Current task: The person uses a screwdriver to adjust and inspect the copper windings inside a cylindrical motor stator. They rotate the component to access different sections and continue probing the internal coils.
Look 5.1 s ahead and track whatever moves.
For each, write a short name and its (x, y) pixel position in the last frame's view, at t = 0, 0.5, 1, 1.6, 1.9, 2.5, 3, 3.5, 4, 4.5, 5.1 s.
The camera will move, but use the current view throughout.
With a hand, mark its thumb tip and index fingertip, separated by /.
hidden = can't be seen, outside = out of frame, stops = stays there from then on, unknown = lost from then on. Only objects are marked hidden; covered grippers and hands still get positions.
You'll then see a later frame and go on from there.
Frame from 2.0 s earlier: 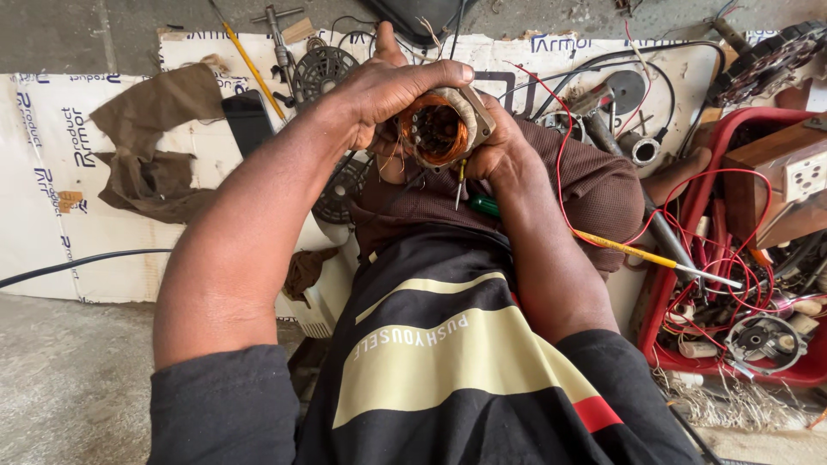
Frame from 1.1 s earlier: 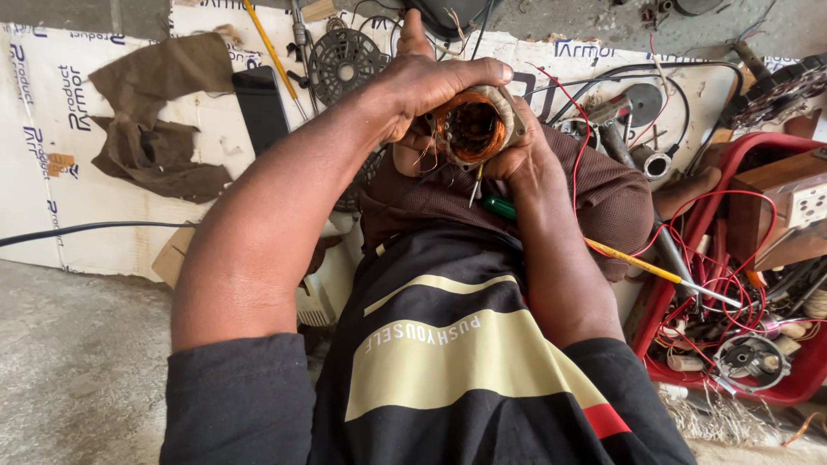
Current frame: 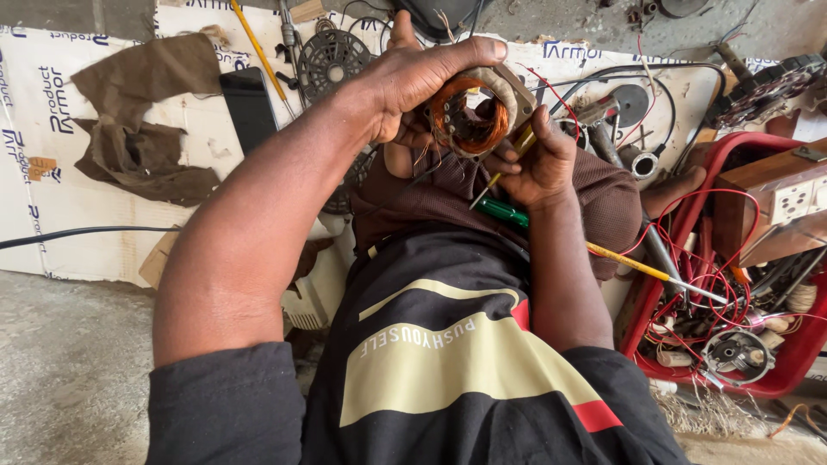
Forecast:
motor stator with copper windings: (479, 111) (579, 140) (525, 157) (446, 144) (454, 149) (466, 168) (463, 195) (454, 166) (451, 150) (453, 144) (455, 176)
small screwdriver with yellow handle: (509, 161) (493, 197) (472, 242) (513, 157) hidden hidden hidden hidden hidden hidden (516, 148)
left hand: (489, 56)/(387, 22) (488, 49)/(489, 67) (518, 266)/(515, 42) (460, 248)/(449, 95) (462, 255)/(453, 109) (464, 269)/(467, 115) (456, 289)/(480, 141) (450, 266)/(464, 109) (451, 244)/(457, 99) (446, 238)/(452, 97) (452, 267)/(443, 122)
right hand: (550, 108)/(509, 110) (660, 138)/(602, 101) (621, 152)/(555, 134) (474, 151)/(470, 145) (465, 135)/(453, 117) (478, 133)/(457, 121) (448, 193)/(441, 160) (466, 146)/(437, 124) (470, 132)/(438, 115) (471, 140)/(440, 123) (490, 128)/(475, 116)

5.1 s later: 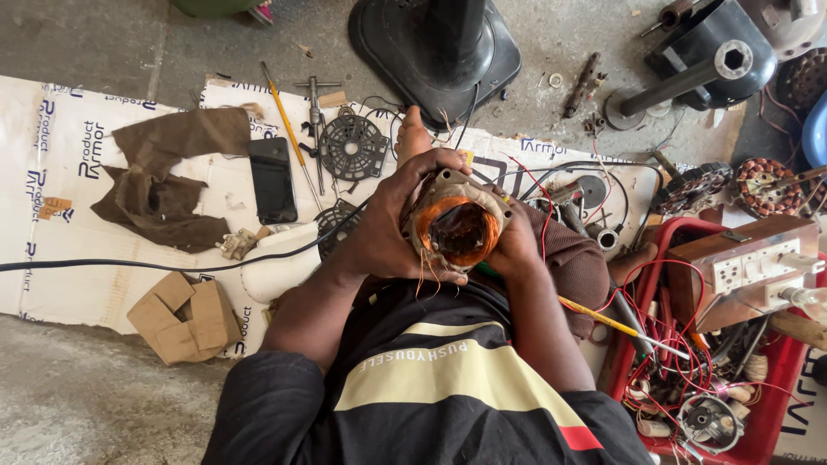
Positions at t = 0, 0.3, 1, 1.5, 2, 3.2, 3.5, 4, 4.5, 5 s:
motor stator with copper windings: (459, 222) (417, 210) (364, 166) (368, 150) (359, 161) (400, 160) (411, 162) (419, 173) (416, 168) (407, 169)
small screwdriver with yellow handle: (505, 211) (490, 200) (499, 225) (468, 221) (467, 230) (484, 207) (476, 209) (449, 214) (459, 216) (514, 197)
left hand: (460, 284)/(460, 167) (412, 281)/(423, 149) (310, 194)/(400, 131) (304, 149)/(409, 122) (301, 168)/(409, 125) (359, 139)/(415, 136) (381, 151)/(418, 147) (397, 177)/(423, 166) (389, 170)/(428, 161) (376, 173)/(424, 163)
right hand: (485, 193)/(472, 185) (490, 207)/(493, 184) (495, 239)/(506, 214) (461, 232)/(463, 212) (451, 239)/(457, 219) (475, 200)/(471, 197) (442, 210)/(440, 199) (422, 213)/(426, 209) (438, 204)/(439, 200) (522, 196)/(525, 187)

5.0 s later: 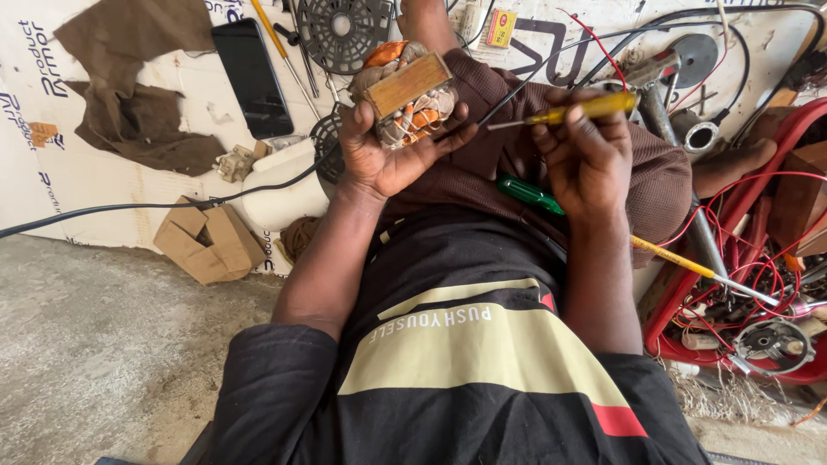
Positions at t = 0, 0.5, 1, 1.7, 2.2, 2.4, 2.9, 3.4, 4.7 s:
motor stator with copper windings: (407, 93) (427, 103) (405, 87) (392, 83) (468, 119) (527, 132) (549, 149) (535, 157) (551, 132)
small screwdriver with yellow handle: (566, 114) (520, 142) (522, 140) (545, 143) (605, 164) (583, 180) (579, 172) (568, 173) (591, 156)
left hand: (361, 111)/(433, 75) (406, 137)/(437, 83) (358, 97)/(430, 61) (336, 77)/(422, 68) (469, 162)/(489, 87) (555, 202)/(556, 129) (555, 222)/(562, 124) (569, 175)/(573, 136) (522, 200)/(496, 163)
right hand: (578, 113)/(584, 97) (519, 153)/(535, 133) (531, 143)/(541, 131) (568, 120)/(548, 126) (573, 160)/(572, 127) (539, 193)/(548, 140) (570, 180)/(552, 157) (552, 193)/(540, 125) (573, 169)/(558, 134)

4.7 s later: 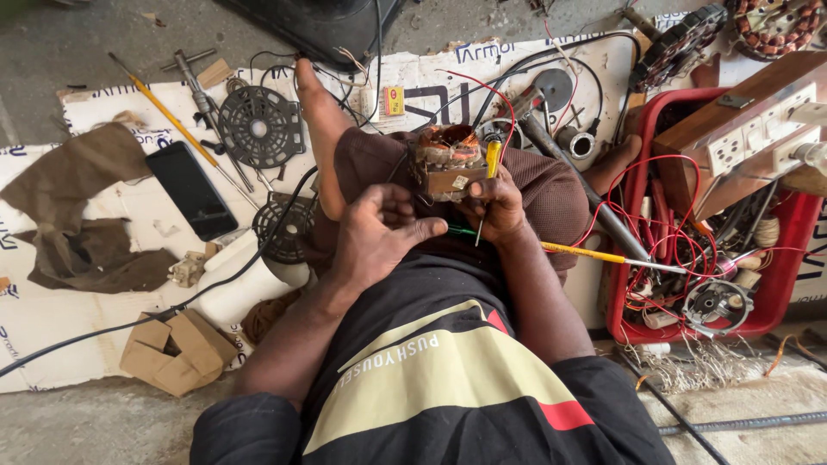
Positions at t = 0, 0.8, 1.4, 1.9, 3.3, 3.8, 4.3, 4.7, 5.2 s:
motor stator with copper windings: (451, 164) (448, 149) (428, 154) (400, 166) (404, 174) (412, 181) (414, 182) (415, 185) (367, 153)
small screwdriver with yellow handle: (490, 174) (491, 173) (472, 179) (503, 174) (542, 171) (500, 141) (447, 158) (448, 169) (512, 162)
left hand: (438, 226)/(411, 201) (371, 172)/(375, 170) (414, 195)/(400, 136) (396, 184)/(382, 141) (408, 216)/(386, 138) (417, 223)/(396, 145) (425, 226)/(405, 144) (424, 227)/(409, 145) (351, 168)/(363, 122)
right hand: (478, 189)/(458, 164) (474, 173)/(470, 152) (461, 173)/(450, 168) (453, 187)/(459, 155) (568, 146)/(545, 139) (475, 157)/(481, 144) (442, 175)/(444, 155) (447, 175)/(448, 165) (530, 132)/(508, 129)

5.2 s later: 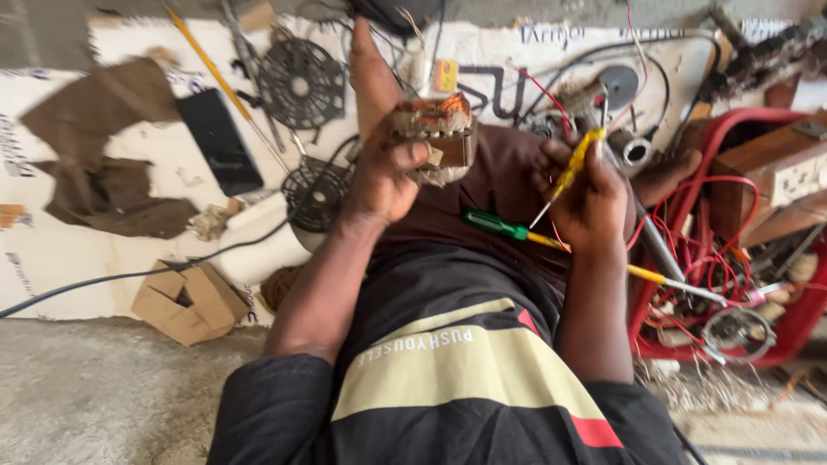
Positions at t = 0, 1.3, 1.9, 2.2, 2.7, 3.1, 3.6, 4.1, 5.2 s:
motor stator with copper windings: (434, 137) (100, 266) (92, 288) (116, 254) (130, 244) (142, 241) (145, 238) (135, 240) (81, 260)
small screwdriver with yellow handle: (571, 172) (543, 128) (451, 204) (359, 265) (293, 283) (261, 298) (269, 285) (257, 290) (311, 264)
left hand: (417, 150)/(433, 103) (32, 318)/(163, 241) (26, 331)/(166, 257) (24, 303)/(138, 215) (43, 287)/(150, 211) (54, 285)/(160, 205) (54, 283)/(147, 192) (47, 280)/(159, 208) (40, 292)/(158, 240)
right hand: (599, 144)/(574, 137) (558, 138)/(565, 137) (482, 211)/(462, 190) (400, 279)/(375, 255) (322, 298)/(289, 276) (300, 312)/(263, 301) (300, 299)/(265, 284) (293, 303)/(256, 290) (348, 281)/(326, 256)

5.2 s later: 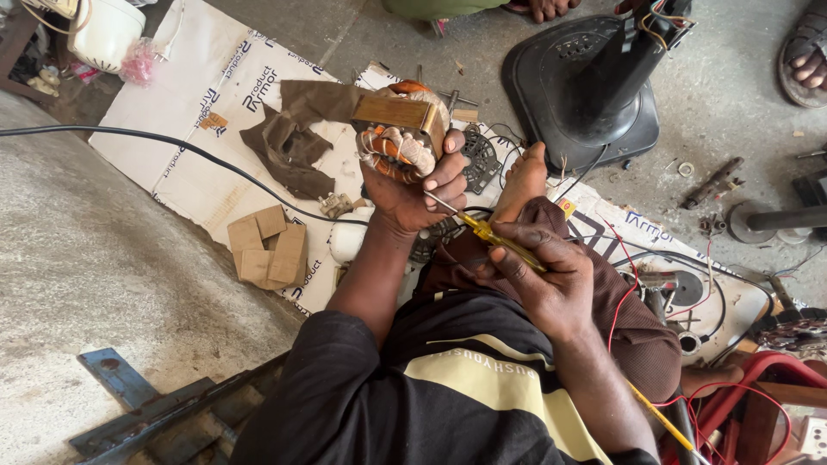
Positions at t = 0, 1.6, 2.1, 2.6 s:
motor stator with copper windings: (401, 130) (334, 166) hidden hidden
small screwdriver with yellow handle: (486, 231) (651, 320) (692, 287) (698, 279)
left hand: (360, 132)/(445, 148) (337, 157)/(323, 175) unknown
right hand: (501, 257)/(498, 233) (650, 332)/(645, 321) (673, 297)/(674, 286) (681, 279)/(691, 278)

